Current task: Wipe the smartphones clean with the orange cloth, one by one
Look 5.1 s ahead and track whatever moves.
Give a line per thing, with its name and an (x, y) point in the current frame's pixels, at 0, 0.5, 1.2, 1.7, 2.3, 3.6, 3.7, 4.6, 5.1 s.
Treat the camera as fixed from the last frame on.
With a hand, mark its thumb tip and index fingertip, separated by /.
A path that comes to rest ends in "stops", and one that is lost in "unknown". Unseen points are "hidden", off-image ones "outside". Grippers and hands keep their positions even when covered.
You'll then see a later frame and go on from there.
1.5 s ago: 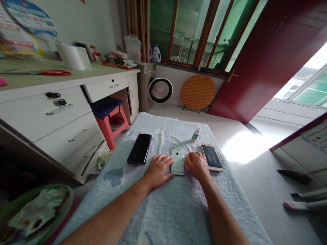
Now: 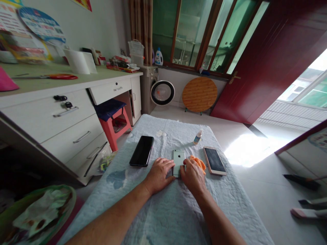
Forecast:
silver iPhone with black screen: (179, 163) (176, 158) (174, 160) (174, 162) (176, 164) (178, 165) (179, 164) (215, 158) (214, 158)
left hand: (177, 179)/(177, 166) (174, 176)/(177, 163) (165, 168)/(171, 154) (169, 166)/(173, 158) (169, 167)/(175, 161) (165, 166)/(172, 159) (165, 165)/(172, 158) (166, 167)/(172, 161) (167, 167)/(172, 161)
right hand: (183, 166)/(183, 167) (179, 163)/(181, 154) (172, 170)/(171, 160) (171, 174)/(168, 164) (174, 171)/(177, 161) (180, 173)/(181, 158) (181, 173)/(181, 156) (212, 161)/(219, 152) (211, 162)/(217, 153)

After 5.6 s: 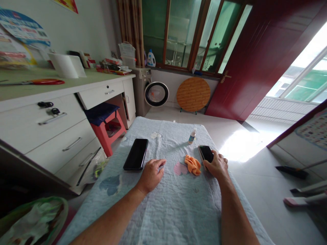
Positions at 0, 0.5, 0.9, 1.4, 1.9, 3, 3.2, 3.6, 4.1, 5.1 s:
orange cloth: (192, 165) (192, 165) (192, 165) (192, 165) (192, 165) (192, 165) (192, 165) (189, 163) (186, 161) (185, 157)
black smartphone: (136, 154) (136, 154) (136, 154) (136, 154) (138, 152) (139, 152) (139, 150) (157, 155) (165, 164) (169, 166)
left hand: (162, 169)/(167, 162) (162, 169)/(167, 162) (162, 169)/(168, 162) (157, 161)/(162, 153) (144, 154)/(134, 143) (142, 154)/(134, 141) (143, 154)/(135, 140) (160, 163)/(154, 143) (168, 173)/(163, 155) (170, 185)/(169, 160)
right hand: (206, 160)/(212, 151) (206, 160)/(212, 151) (206, 159)/(212, 151) (183, 160)/(181, 155) (178, 164)/(175, 160) (179, 165)/(175, 162) (179, 165)/(175, 162) (183, 162)/(179, 159) (185, 162)/(185, 157) (186, 157)/(187, 153)

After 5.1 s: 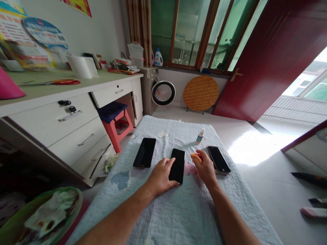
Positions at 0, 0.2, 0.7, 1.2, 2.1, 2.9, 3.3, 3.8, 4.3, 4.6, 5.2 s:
orange cloth: (196, 157) (193, 158) (184, 157) (184, 158) (180, 168) (185, 159) (190, 177) (184, 164) (185, 162) (184, 162) (181, 149)
left hand: (177, 184)/(176, 159) (180, 182)/(178, 160) (178, 181)/(178, 166) (178, 181)/(179, 168) stops
right hand: (194, 157)/(195, 153) (191, 157)/(193, 158) (186, 160)/(181, 159) (184, 162)/(180, 161) (182, 169)/(178, 172) (186, 163)/(182, 160) (190, 176)/(184, 178) (186, 165)/(180, 166) (185, 164)/(181, 166) (187, 165)/(182, 166) (183, 150)/(179, 150)

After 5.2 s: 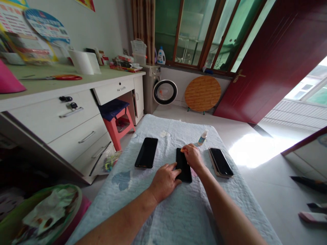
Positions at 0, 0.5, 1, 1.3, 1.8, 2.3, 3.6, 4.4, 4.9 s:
orange cloth: (183, 150) (178, 149) (186, 148) (176, 149) (188, 149) (187, 153) (184, 153) (180, 151) (178, 154)
left hand: (181, 182)/(182, 171) (182, 182)/(182, 171) (181, 181)/(182, 171) (182, 182)/(182, 171) (182, 182)/(182, 170) (181, 182)/(182, 171) (182, 182)/(182, 170) (182, 182)/(181, 171) (183, 180)/(178, 163)
right hand: (185, 151)/(181, 150) (181, 149)/(177, 150) (188, 149)/(184, 149) (178, 148)/(174, 150) (189, 150)/(185, 149) (189, 156)/(184, 156) (185, 155)/(181, 157) (183, 151)/(179, 153) (178, 154)/(176, 159)

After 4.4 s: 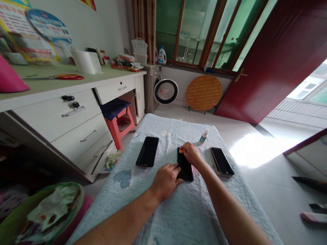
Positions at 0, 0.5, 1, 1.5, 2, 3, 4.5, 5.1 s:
orange cloth: (181, 150) (178, 154) (178, 177) (177, 162) (176, 150) (190, 154) (189, 150) (179, 144)
left hand: (183, 180)/(182, 170) (183, 179)/(179, 162) (178, 179)/(176, 155) (180, 179)/(177, 163) (182, 181)/(182, 166) stops
right hand: (184, 150)/(180, 152) (179, 153)/(177, 158) (178, 177)/(177, 182) (178, 157)/(176, 163) (177, 148)/(174, 151) (191, 154)/(189, 154) (191, 150)/(188, 150) (182, 145)/(177, 144)

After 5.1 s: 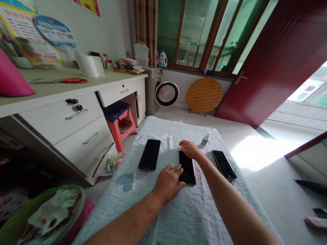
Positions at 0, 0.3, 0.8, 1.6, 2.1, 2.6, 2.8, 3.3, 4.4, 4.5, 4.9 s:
orange cloth: (181, 147) (177, 153) hidden hidden (179, 178) (194, 181) (194, 184) (181, 182) hidden hidden hidden
left hand: (185, 184)/(184, 170) (185, 184)/(184, 169) (185, 184)/(184, 171) (184, 183)/(181, 171) (179, 180)/(178, 157) (176, 179)/(185, 171) (176, 176)/(185, 171) (179, 177)/(185, 170) (181, 177)/(185, 172) (181, 178)/(185, 171) (178, 180)/(185, 172)
right hand: (184, 148)/(179, 146) (179, 152)/(175, 153) (180, 164)/(176, 166) (179, 161)/(174, 159) (181, 178)/(175, 178) (197, 184)/(193, 184) (198, 186)/(193, 187) (182, 181)/(179, 184) (185, 181)/(183, 184) (183, 181)/(181, 183) (193, 183)/(190, 185)

